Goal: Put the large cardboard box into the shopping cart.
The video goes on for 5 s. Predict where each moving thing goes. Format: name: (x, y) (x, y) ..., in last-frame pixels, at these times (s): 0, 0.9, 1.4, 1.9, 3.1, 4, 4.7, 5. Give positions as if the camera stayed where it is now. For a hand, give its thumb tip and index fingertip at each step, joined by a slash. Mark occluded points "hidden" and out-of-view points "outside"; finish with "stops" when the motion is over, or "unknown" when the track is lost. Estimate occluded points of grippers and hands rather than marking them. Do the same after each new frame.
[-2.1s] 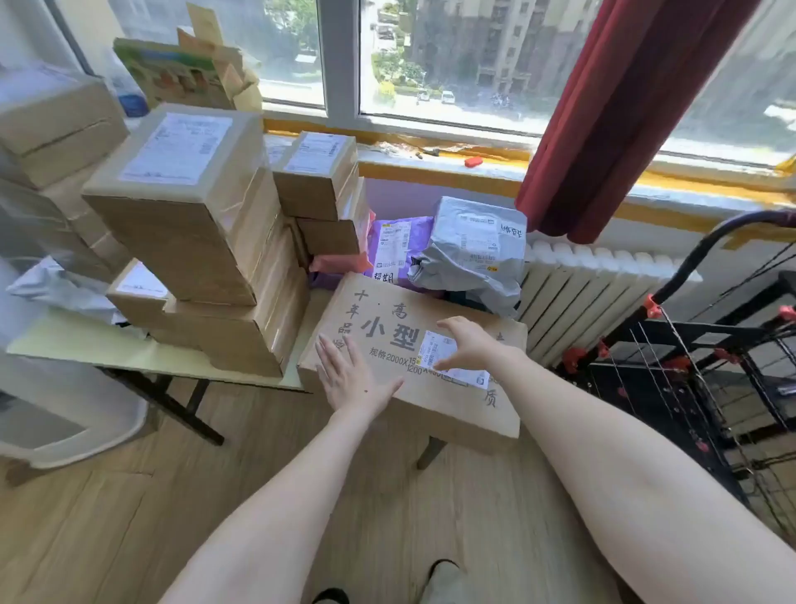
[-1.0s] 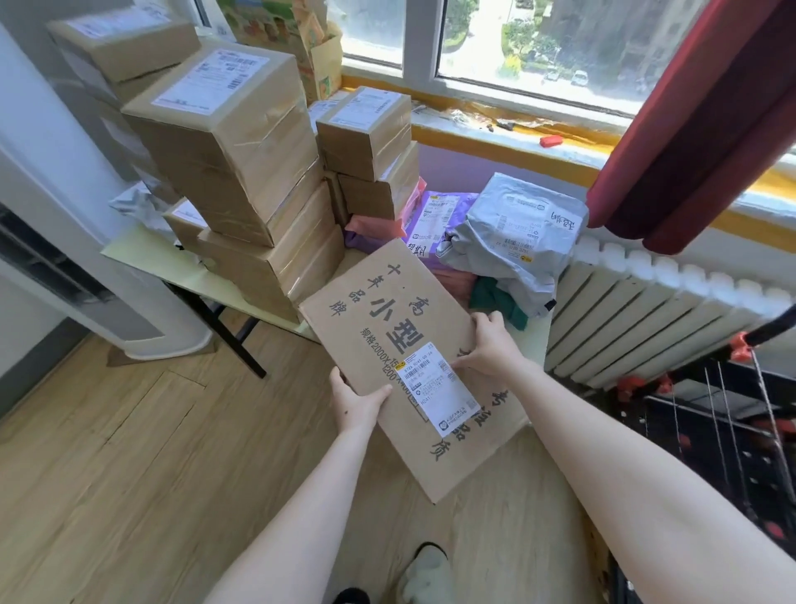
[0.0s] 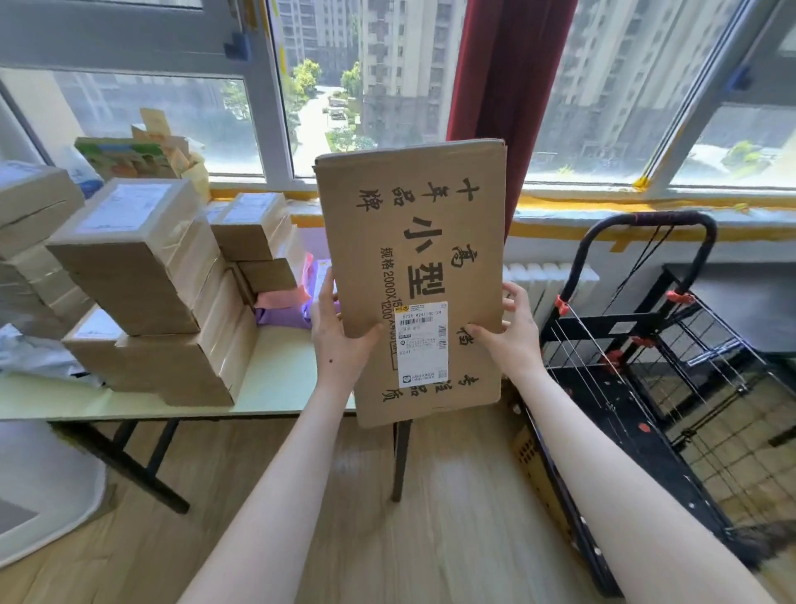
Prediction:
large flat cardboard box with Chinese print: (417, 284) (667, 214) (698, 224) (698, 221) (675, 321) (615, 387) (598, 396) (597, 396)
left hand: (383, 324)/(334, 269) (609, 245)/(593, 186) (646, 241)/(631, 192) (647, 232)/(644, 190) (643, 306)/(648, 290) (601, 370)/(603, 356) (588, 383)/(590, 366) (583, 380)/(589, 363)
right hand: (467, 324)/(499, 282) (691, 271)/(747, 230) (717, 273)/(769, 246) (718, 267)/(762, 252) (675, 351)/(703, 355) (615, 405)/(630, 418) (600, 415)/(615, 421) (596, 418)/(612, 418)

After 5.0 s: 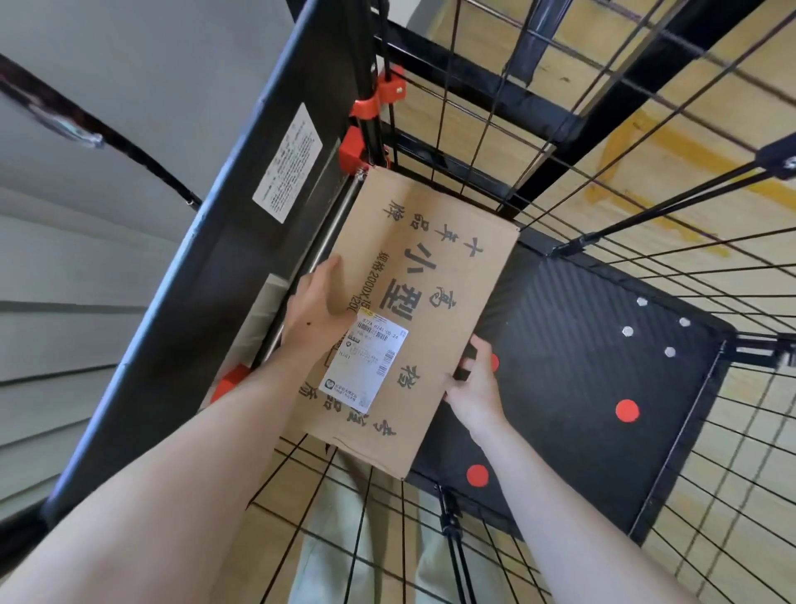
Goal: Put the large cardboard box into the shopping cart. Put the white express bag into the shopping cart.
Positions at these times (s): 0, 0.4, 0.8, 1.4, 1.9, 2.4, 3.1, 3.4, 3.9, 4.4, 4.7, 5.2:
large flat cardboard box with Chinese print: (404, 318) (406, 315) (395, 357) stops
left hand: (358, 312)/(334, 253) (360, 317)/(355, 266) (380, 333)/(387, 328) unknown
right hand: (439, 379)/(458, 336) (444, 376)/(479, 334) (480, 378)/(486, 337) unknown

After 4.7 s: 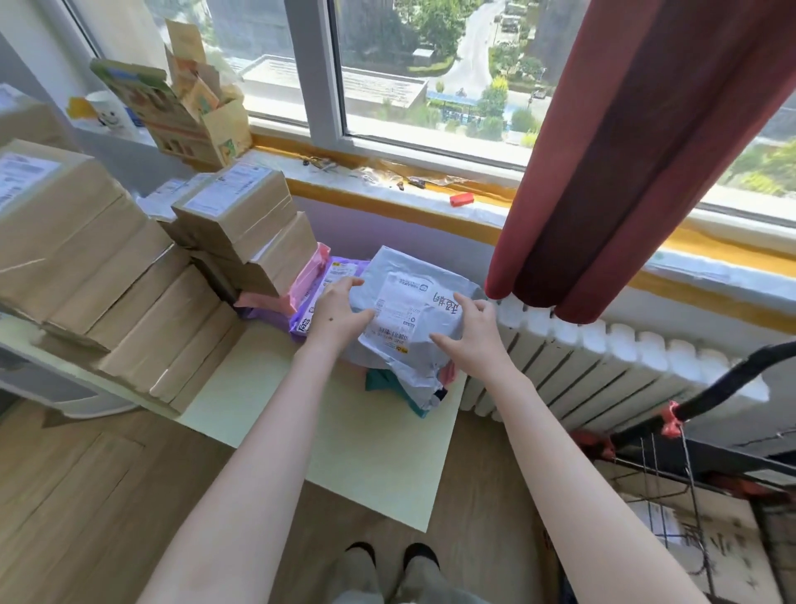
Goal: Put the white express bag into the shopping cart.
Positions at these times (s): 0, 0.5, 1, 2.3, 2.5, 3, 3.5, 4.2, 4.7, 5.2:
white express bag: (408, 318) (406, 319) (409, 316) (755, 463) outside outside (764, 578) (703, 550) (705, 545) (705, 528)
left hand: (371, 308)/(363, 280) (374, 310)/(360, 280) (362, 306)/(355, 277) (726, 428)/(724, 381) outside outside outside (755, 532)/(763, 497) (763, 532)/(767, 502) outside
right hand: (431, 333)/(457, 292) (427, 333)/(451, 294) (434, 323)/(448, 287) outside outside outside outside (794, 574)/outside outside outside

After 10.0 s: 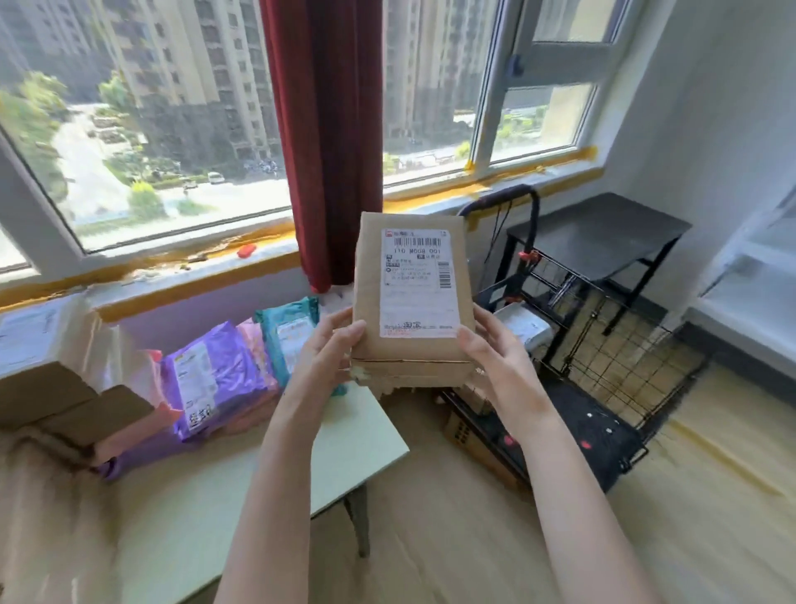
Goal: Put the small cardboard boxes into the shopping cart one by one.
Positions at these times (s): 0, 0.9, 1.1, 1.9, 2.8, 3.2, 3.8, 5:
small cardboard box with white label: (414, 296) (552, 310) (553, 290) (593, 307) (567, 367) (564, 373) stops
left hand: (363, 322)/(361, 314) (548, 318)/(499, 303) (554, 300)/(518, 279) (573, 290)/(556, 296) (542, 357)/(538, 360) (544, 371)/(541, 370) (538, 375)/(541, 374) (572, 312)/(573, 313)
right hand: (455, 335)/(458, 300) (599, 308)/(613, 324) (585, 304)/(603, 325) (616, 323)/(627, 328) (580, 382)/(590, 380) (575, 389)/(585, 386) (569, 396)/(578, 394) (591, 332)/(585, 335)

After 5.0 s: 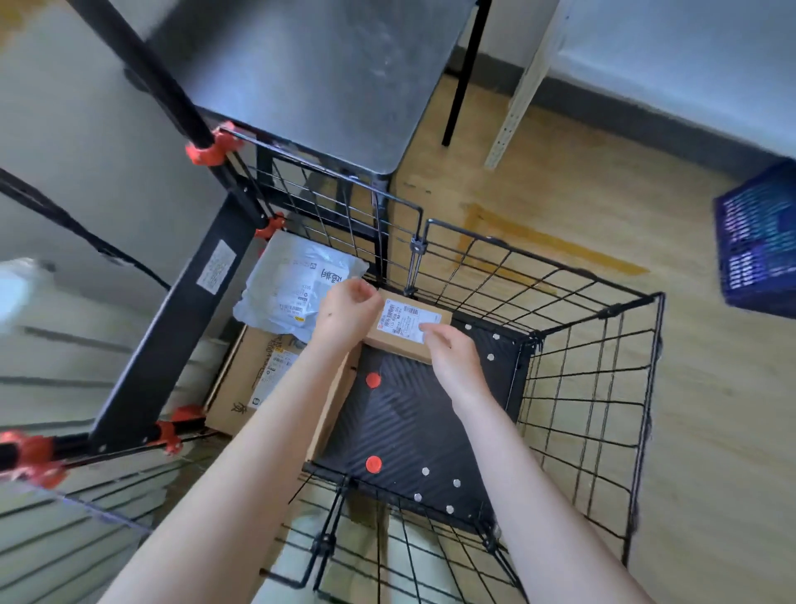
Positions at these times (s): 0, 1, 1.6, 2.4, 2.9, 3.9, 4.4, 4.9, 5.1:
right hand: (429, 331)/(419, 325) (315, 520)/(232, 502) unknown

